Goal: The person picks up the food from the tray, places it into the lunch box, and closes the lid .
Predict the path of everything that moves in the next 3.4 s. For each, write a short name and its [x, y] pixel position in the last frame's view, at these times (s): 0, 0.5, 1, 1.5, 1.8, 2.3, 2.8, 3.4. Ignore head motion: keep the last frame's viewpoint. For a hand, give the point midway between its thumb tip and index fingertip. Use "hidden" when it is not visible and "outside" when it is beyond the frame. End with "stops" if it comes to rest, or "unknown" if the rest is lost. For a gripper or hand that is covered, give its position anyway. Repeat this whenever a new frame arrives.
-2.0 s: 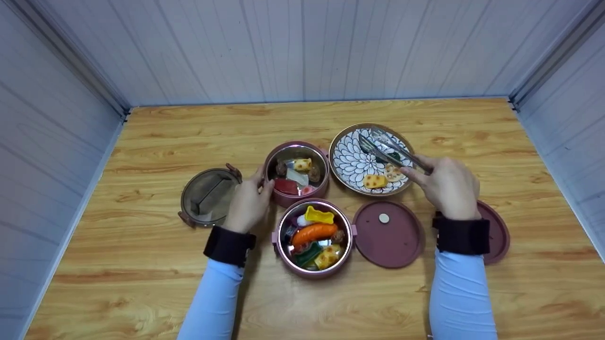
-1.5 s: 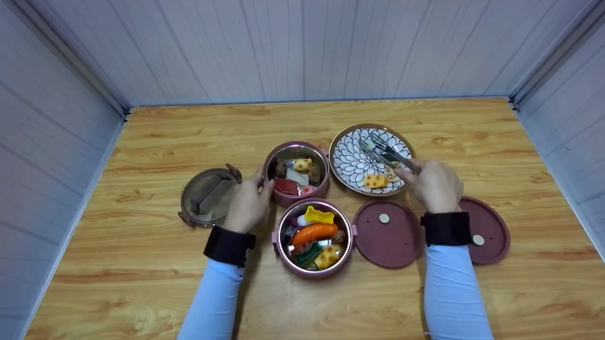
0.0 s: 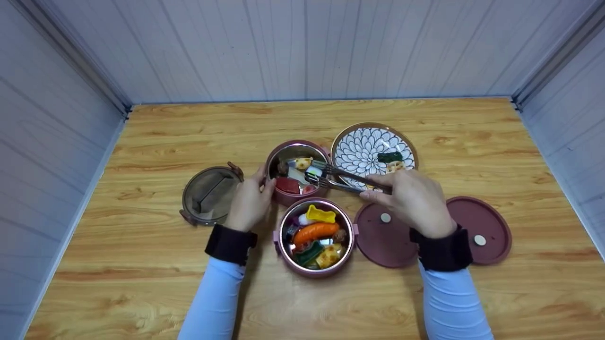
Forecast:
metal tongs: [348, 178] [352, 176] [392, 160] [413, 162] [413, 165] [402, 165] [399, 162] [382, 154]
dark green toy vegetable: [389, 157] [389, 157] [389, 157] [389, 157] [389, 157] [373, 155] [365, 154] [343, 142]
right hand: [360, 185] [364, 181] [400, 168] [418, 170] [419, 173] [410, 173] [408, 169] [392, 162]

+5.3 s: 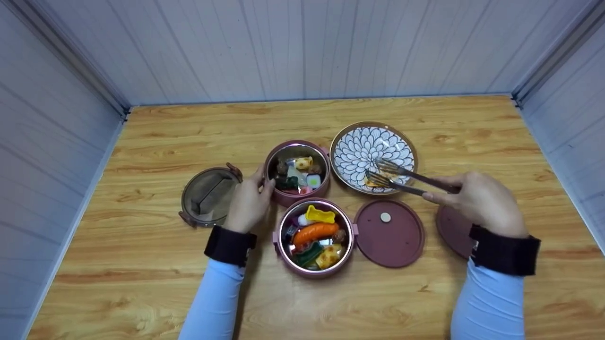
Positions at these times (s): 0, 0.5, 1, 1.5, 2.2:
metal tongs: [412, 182] [413, 182] [411, 174] [397, 179] [368, 159]
yellow toy cheese piece: [375, 180] [372, 175] [361, 174] [362, 170] [330, 141]
right hand: [424, 185] [422, 186] [421, 180] [406, 184] [379, 166]

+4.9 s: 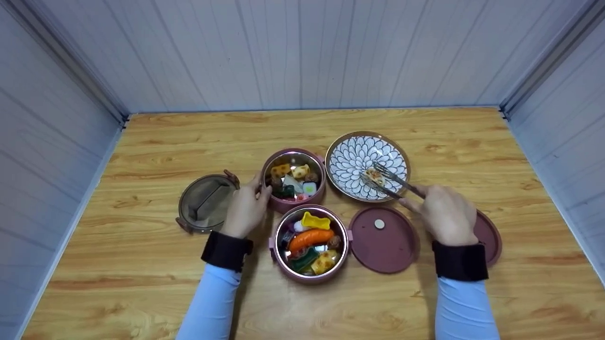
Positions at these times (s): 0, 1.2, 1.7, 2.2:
metal tongs: [395, 185] [398, 169] [352, 176] [318, 181]
beige toy dumpling: [374, 178] [374, 156] [318, 160] [290, 176]
right hand: [401, 194] [408, 181] [362, 184] [326, 184]

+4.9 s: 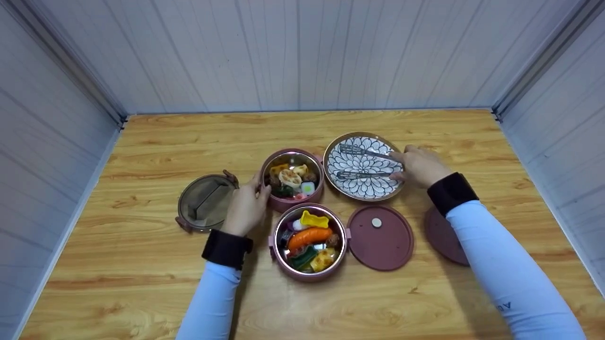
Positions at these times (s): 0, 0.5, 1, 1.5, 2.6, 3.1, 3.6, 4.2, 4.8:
metal tongs: [376, 164] [390, 167] stops
maroon lid with white valve: [380, 238] [380, 238] [381, 238] [392, 238] [312, 225] [310, 236] stops
left hand: [261, 175] [262, 175] [261, 175] [254, 170] [279, 207] [277, 218] [278, 225] [285, 214] [290, 236]
right hand: [386, 165] [392, 167] [396, 220] [416, 219] [338, 201] [332, 209] [329, 213] [329, 214] [326, 232]

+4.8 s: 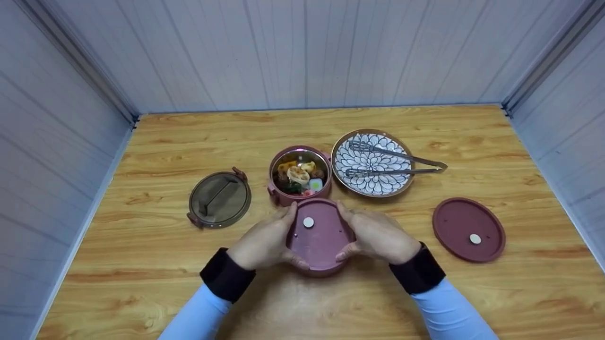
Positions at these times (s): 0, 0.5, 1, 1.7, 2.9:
left hand: [298, 231] [299, 230] [299, 221] [305, 225] [277, 185]
right hand: [334, 228] [334, 224] [342, 220] [345, 233] [485, 224]

